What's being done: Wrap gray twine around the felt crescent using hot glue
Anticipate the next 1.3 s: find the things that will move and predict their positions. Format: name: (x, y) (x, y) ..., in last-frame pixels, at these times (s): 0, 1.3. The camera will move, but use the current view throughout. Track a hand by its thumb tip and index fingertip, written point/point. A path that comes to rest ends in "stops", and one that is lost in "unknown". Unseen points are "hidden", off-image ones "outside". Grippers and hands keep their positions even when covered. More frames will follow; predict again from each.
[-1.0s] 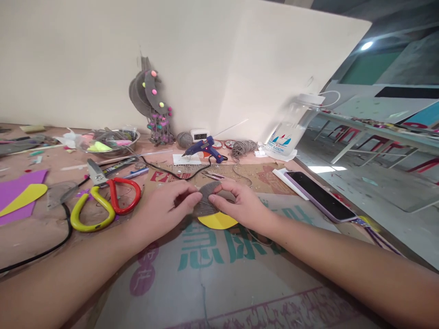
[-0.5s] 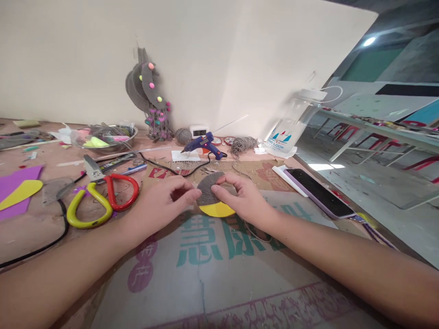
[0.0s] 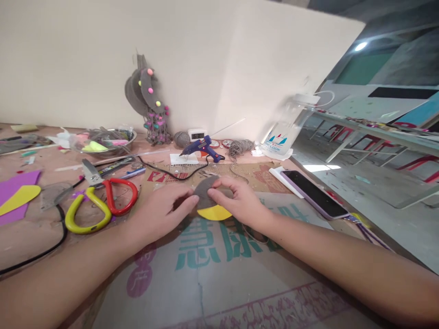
right hand: (209, 192)/(208, 196) (288, 99)/(300, 94)

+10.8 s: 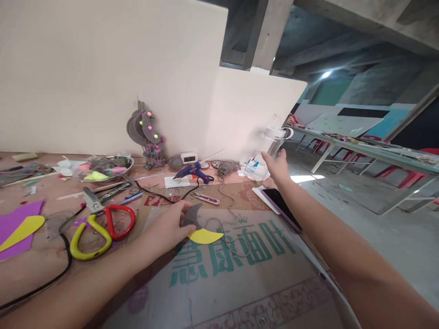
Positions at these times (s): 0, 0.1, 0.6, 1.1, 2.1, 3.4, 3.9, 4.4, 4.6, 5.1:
yellow felt crescent wrapped in gray twine: (198, 229) (197, 226) (187, 223) (191, 217) (195, 228) (191, 223) stops
small pink thread snips: (206, 198) (206, 198) (206, 198) (206, 198) (206, 198) (205, 217) (199, 227) stops
left hand: (196, 225)/(195, 211) (195, 220)/(192, 212) (180, 209)/(180, 218) (187, 218)/(188, 225) (189, 219)/(191, 224) (186, 215)/(180, 222) stops
right hand: (264, 152)/(281, 145) (268, 156)/(282, 146) (199, 218)/(199, 226) (204, 214)/(200, 215) (199, 224)/(202, 230) (209, 219)/(202, 211) (207, 225)/(198, 221) stops

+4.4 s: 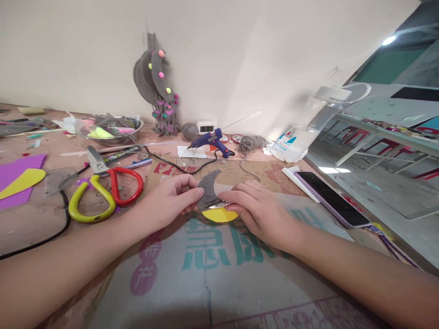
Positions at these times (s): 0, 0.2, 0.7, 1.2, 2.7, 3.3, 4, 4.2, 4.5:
small pink thread snips: (219, 206) (219, 206) (219, 205) (218, 205) (216, 207) (215, 206) (234, 191) (234, 204) (232, 205)
left hand: (207, 189)/(197, 198) (207, 190)/(198, 198) (207, 189)/(198, 198) (209, 191)/(200, 200) (208, 191)/(200, 201) (208, 191)/(200, 199) (207, 186)/(202, 197) (206, 185)/(202, 193) (215, 200)/(211, 212)
right hand: (232, 204)/(220, 198) (232, 204)/(219, 199) (232, 206)/(220, 197) (228, 207)/(219, 199) (230, 207)/(218, 202) (228, 209)/(218, 200) (231, 201)/(228, 183) (236, 204)/(236, 204) (239, 205)/(236, 206)

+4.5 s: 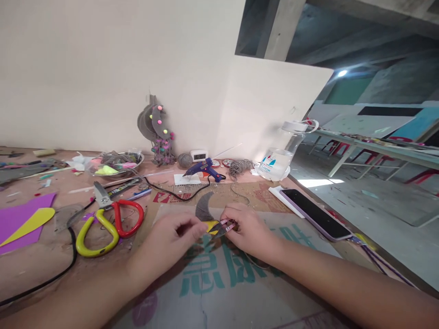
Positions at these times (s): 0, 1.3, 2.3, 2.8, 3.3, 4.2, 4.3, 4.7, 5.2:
small pink thread snips: (222, 228) (230, 223) (230, 222) (228, 226) (228, 231) (229, 223) (229, 223) (216, 219) (212, 225)
left hand: (206, 224)/(204, 236) (187, 200)/(192, 211) (199, 212)/(196, 215) (194, 212)/(194, 207) (197, 216)/(199, 218) (196, 210)/(192, 223) (196, 209)/(193, 223) (197, 212)/(191, 226) (198, 213)/(192, 229)
right hand: (230, 227)/(227, 229) (229, 223)/(224, 227) (222, 225)/(223, 228) (225, 228)/(222, 231) (228, 231)/(221, 233) (224, 225)/(225, 229) (223, 225)/(225, 229) (221, 224)/(216, 215) (217, 229)/(213, 222)

